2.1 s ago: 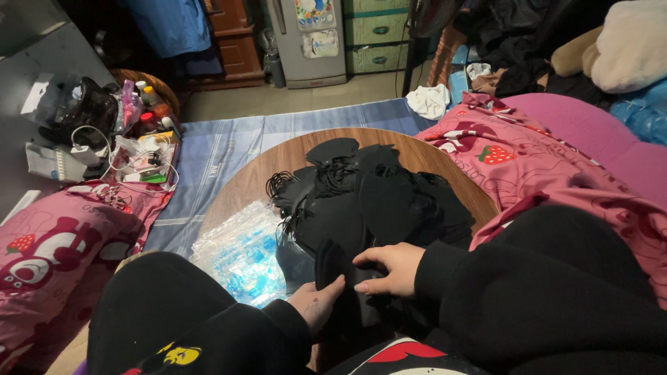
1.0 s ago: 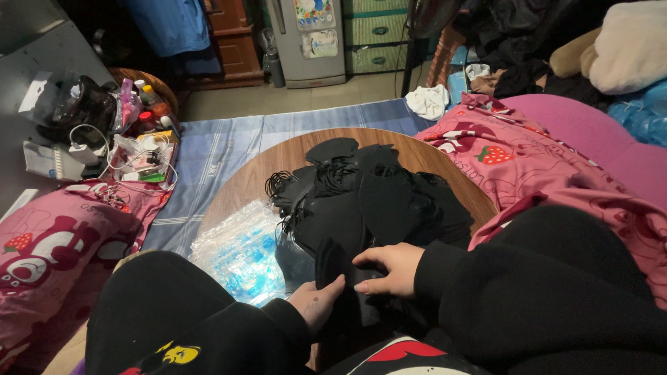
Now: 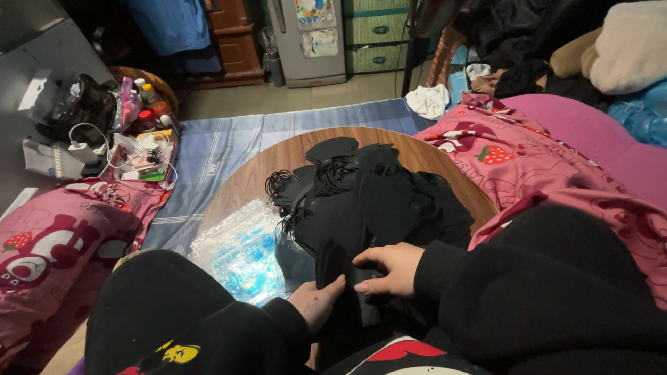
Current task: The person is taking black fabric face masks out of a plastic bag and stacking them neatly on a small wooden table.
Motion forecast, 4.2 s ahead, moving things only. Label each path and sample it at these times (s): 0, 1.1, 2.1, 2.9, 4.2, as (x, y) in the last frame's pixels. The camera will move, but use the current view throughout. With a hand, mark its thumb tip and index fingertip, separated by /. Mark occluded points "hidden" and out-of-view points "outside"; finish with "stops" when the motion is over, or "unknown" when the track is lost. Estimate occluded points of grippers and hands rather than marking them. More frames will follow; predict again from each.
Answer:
left hand: (340, 275)/(340, 294) (339, 278)/(340, 295) (338, 278)/(339, 298) (321, 272)/(324, 283) (337, 252)/(342, 261)
right hand: (363, 289)/(359, 263) (365, 291)/(363, 262) (365, 290)/(363, 262) (367, 293)/(365, 266) (359, 249)/(353, 235)

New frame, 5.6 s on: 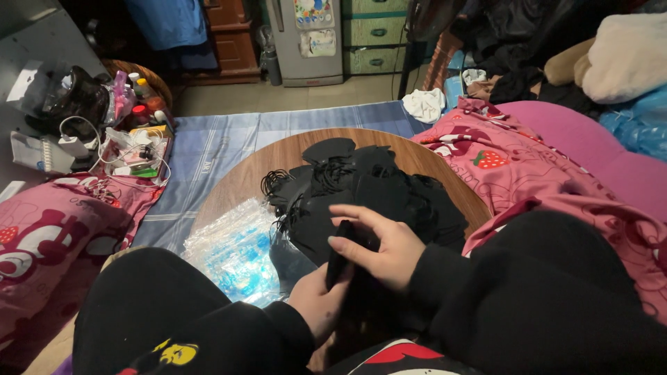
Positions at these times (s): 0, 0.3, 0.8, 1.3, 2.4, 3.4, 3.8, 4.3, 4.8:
black fabric face mask: (380, 196) (380, 196) (380, 196) (380, 196) (380, 196) (381, 213) (404, 186) (348, 243) (342, 255)
left hand: (346, 272)/(355, 282) (345, 284)/(347, 261) (351, 274)/(345, 269) (352, 272)/(349, 269) (346, 263)/(352, 274) (333, 253)/(347, 266) (320, 240)/(342, 258) (322, 232)/(356, 254) (334, 246)/(352, 259)
right hand: (340, 249)/(334, 214) (332, 251)/(343, 202) (333, 256)/(337, 201) (333, 256)/(335, 201) (337, 249)/(337, 205) (386, 222)/(394, 194) (436, 163)/(439, 159) (355, 226)/(352, 210) (349, 236)/(342, 220)

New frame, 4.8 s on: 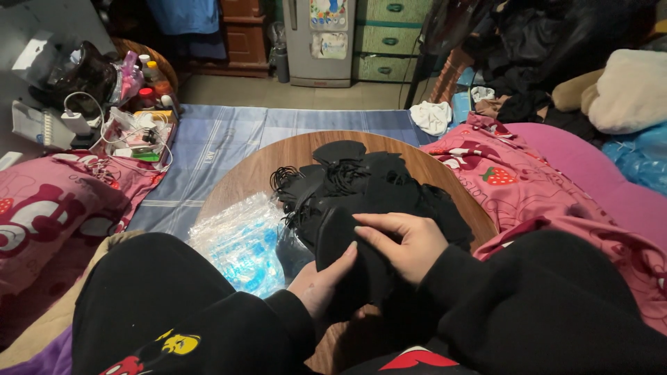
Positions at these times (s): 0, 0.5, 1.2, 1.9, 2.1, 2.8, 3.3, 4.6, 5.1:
stack of black face masks: (349, 260) (352, 265) (331, 247) (317, 241) (319, 240) (326, 244) (326, 244) (348, 259) (347, 257)
black fabric face mask: (394, 200) (394, 200) (394, 200) (394, 200) (394, 200) (394, 200) (391, 212) (358, 250) (353, 254)
left hand: (350, 245)/(363, 260) (360, 274)/(362, 281) (308, 231)/(319, 248) (291, 222)/(314, 246) (295, 221)/(314, 243) (305, 223)/(323, 243) (308, 224)/(327, 244) (350, 242)/(365, 261) (353, 246)/(366, 266)
right hand: (365, 237)/(358, 221) (351, 250)/(341, 224) (369, 245)/(372, 241) (372, 251)/(377, 217) (369, 248)/(370, 223) (397, 236)/(410, 200) (396, 225)/(409, 207) (359, 233)/(353, 214) (358, 233)/(350, 212)

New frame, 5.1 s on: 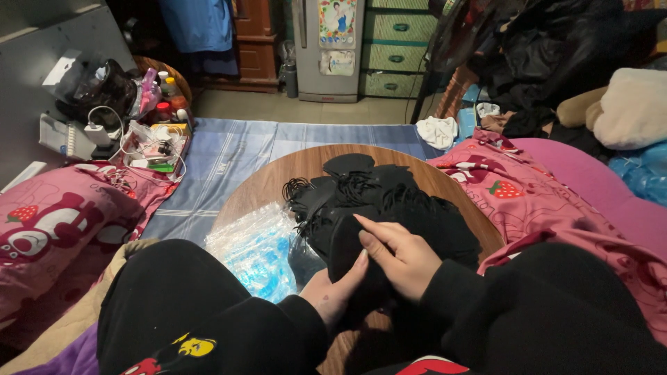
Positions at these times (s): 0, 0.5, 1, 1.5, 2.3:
stack of black face masks: (354, 266) (355, 276) (344, 259) stops
left hand: (361, 255)/(373, 276) (366, 280)/(364, 290) (343, 250)/(348, 276) (338, 222)/(329, 256) (328, 244)/(335, 261)
right hand: (366, 242)/(357, 222) (353, 255)/(342, 232) (371, 259)/(369, 222) (398, 243)/(414, 217) (404, 252)/(418, 227)

